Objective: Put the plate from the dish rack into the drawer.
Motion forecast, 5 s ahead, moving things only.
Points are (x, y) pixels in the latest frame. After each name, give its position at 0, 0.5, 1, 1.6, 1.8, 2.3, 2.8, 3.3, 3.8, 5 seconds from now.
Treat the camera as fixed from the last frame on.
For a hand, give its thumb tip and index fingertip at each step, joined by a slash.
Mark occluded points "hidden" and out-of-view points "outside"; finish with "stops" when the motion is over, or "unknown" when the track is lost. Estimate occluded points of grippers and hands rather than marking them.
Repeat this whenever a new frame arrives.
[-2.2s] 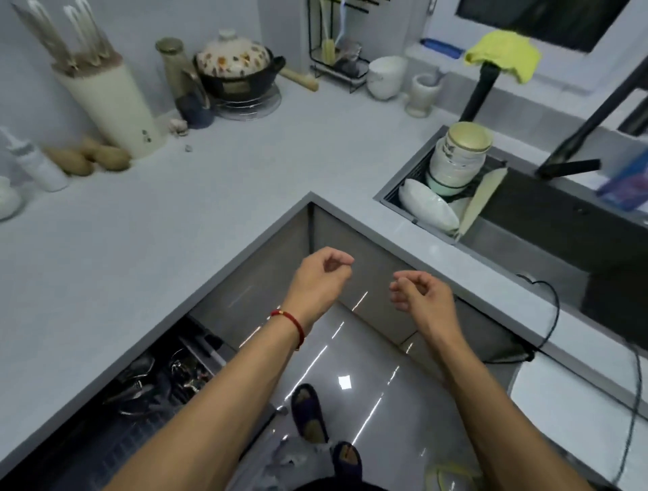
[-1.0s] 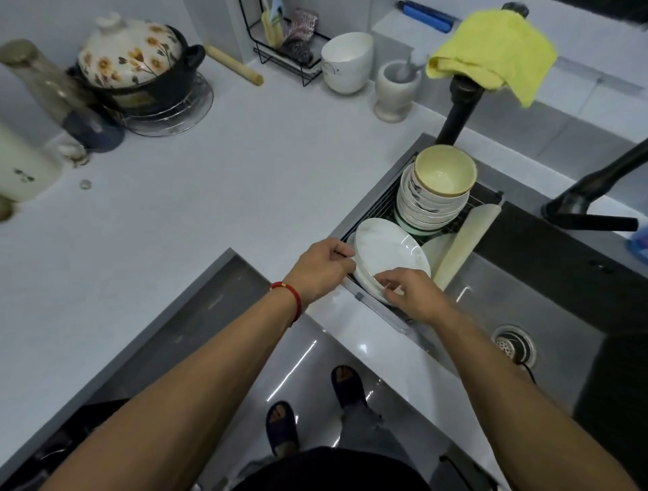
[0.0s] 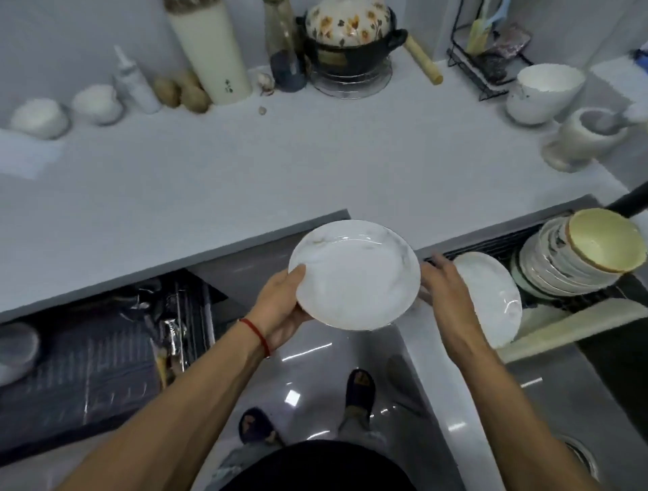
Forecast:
white marbled plate: (354, 274) (113, 343) (12, 379) (22, 359) (9, 359) (9, 361) (8, 354) stops
left hand: (306, 265)/(321, 268) (17, 387)/(38, 375) outside outside outside outside outside outside/(1, 363) (275, 365)/(297, 344) (455, 269)/(453, 266)
right hand: (418, 266)/(412, 258) (88, 354)/(89, 358) outside outside/(4, 356) outside outside outside (60, 397)/(67, 386) (353, 397)/(354, 386) (523, 317)/(522, 305)

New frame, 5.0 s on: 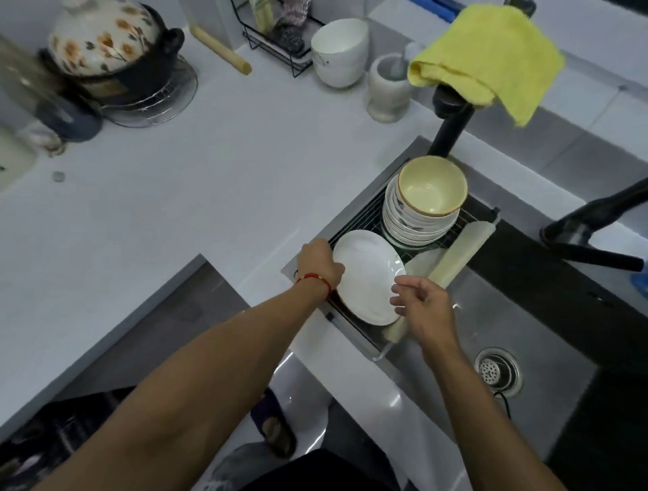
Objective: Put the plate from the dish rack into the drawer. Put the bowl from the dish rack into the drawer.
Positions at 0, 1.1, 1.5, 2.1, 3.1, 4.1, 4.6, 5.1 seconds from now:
white marbled plate: (369, 276) outside outside outside outside hidden hidden hidden
left hand: (331, 267)/(329, 264) outside outside outside outside outside (262, 315)/(274, 300) (336, 214)/(344, 199)
right hand: (402, 289)/(395, 280) outside outside outside outside outside (334, 360)/(322, 352) (394, 197)/(452, 159)

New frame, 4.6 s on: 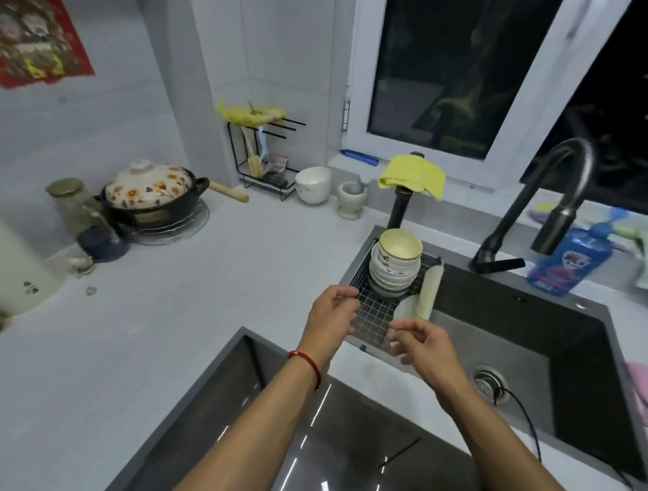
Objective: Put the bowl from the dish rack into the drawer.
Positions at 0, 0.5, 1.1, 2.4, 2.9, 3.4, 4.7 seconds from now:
yellow bowl: (400, 246) (397, 239) (396, 226) hidden hidden outside hidden
left hand: (355, 302)/(359, 293) (370, 249)/(370, 242) (370, 248)/(369, 242) unknown
right hand: (398, 335)/(390, 330) (385, 250)/(409, 225) (386, 242)/(400, 210) unknown

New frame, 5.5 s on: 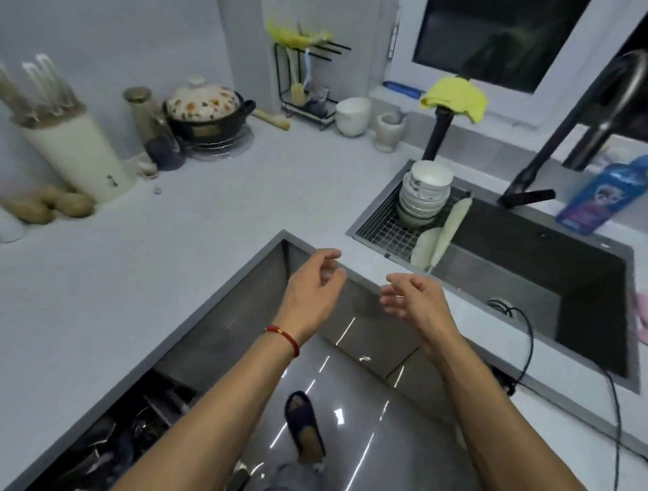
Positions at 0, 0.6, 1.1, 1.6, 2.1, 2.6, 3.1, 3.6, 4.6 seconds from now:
small white bowl: (431, 176) (428, 153) (439, 148) (329, 172) outside outside outside outside outside
left hand: (342, 269)/(343, 253) (388, 168)/(388, 162) (399, 170)/(398, 166) (299, 202)/(301, 193) outside outside outside outside outside
right hand: (393, 281)/(386, 281) (442, 174)/(447, 178) (452, 173)/(457, 167) (342, 188)/(333, 185) outside outside outside outside outside

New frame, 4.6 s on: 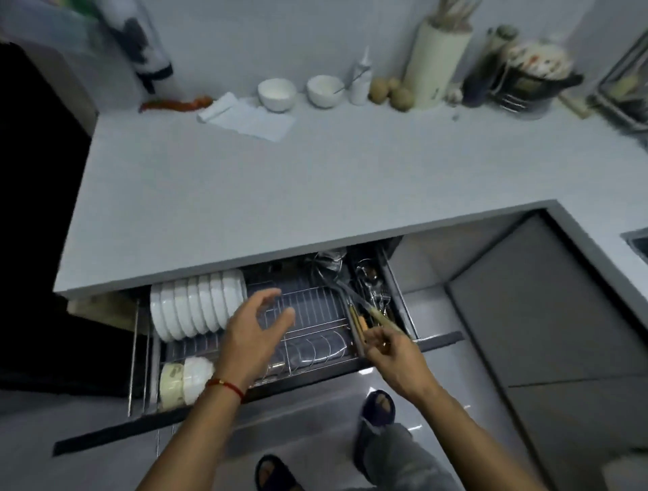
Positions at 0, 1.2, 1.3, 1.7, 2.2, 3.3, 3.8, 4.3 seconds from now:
small white bowl: outside outside outside outside outside (375, 364) (224, 347) (208, 352)
left hand: (292, 310)/(284, 292) outside outside outside outside (310, 367)/(310, 355) (210, 390)/(171, 370) (205, 394)/(176, 368)
right hand: (367, 350)/(364, 342) outside outside outside outside (374, 336)/(355, 338) (230, 345)/(248, 344) (209, 365)/(237, 357)

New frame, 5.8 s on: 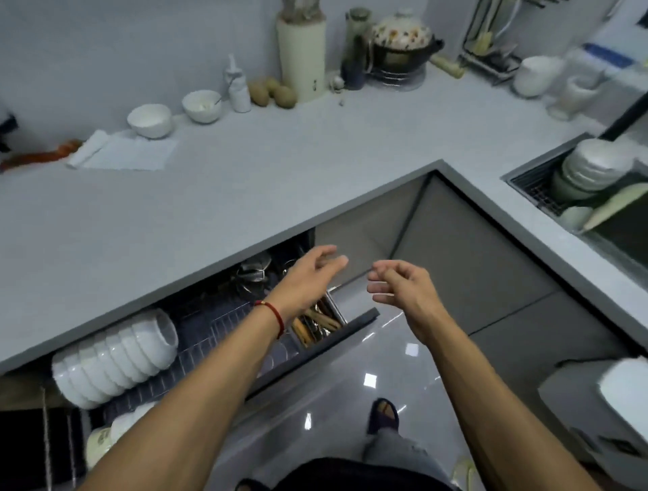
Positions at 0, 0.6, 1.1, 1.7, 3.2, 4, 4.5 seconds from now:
small white bowl: (603, 157) (603, 157) (603, 157) (604, 159) (337, 289) (188, 380) (181, 395)
left hand: (345, 255)/(339, 246) (583, 118)/(585, 118) (618, 90)/(623, 88) (612, 98)/(617, 95) (306, 287)/(319, 275) (122, 427)/(113, 424) (120, 430)/(110, 433)
right hand: (382, 270)/(374, 269) (616, 217)/(606, 217) outside (632, 162)/(638, 158) (363, 269)/(349, 282) (187, 383)/(199, 376) (162, 418)/(193, 397)

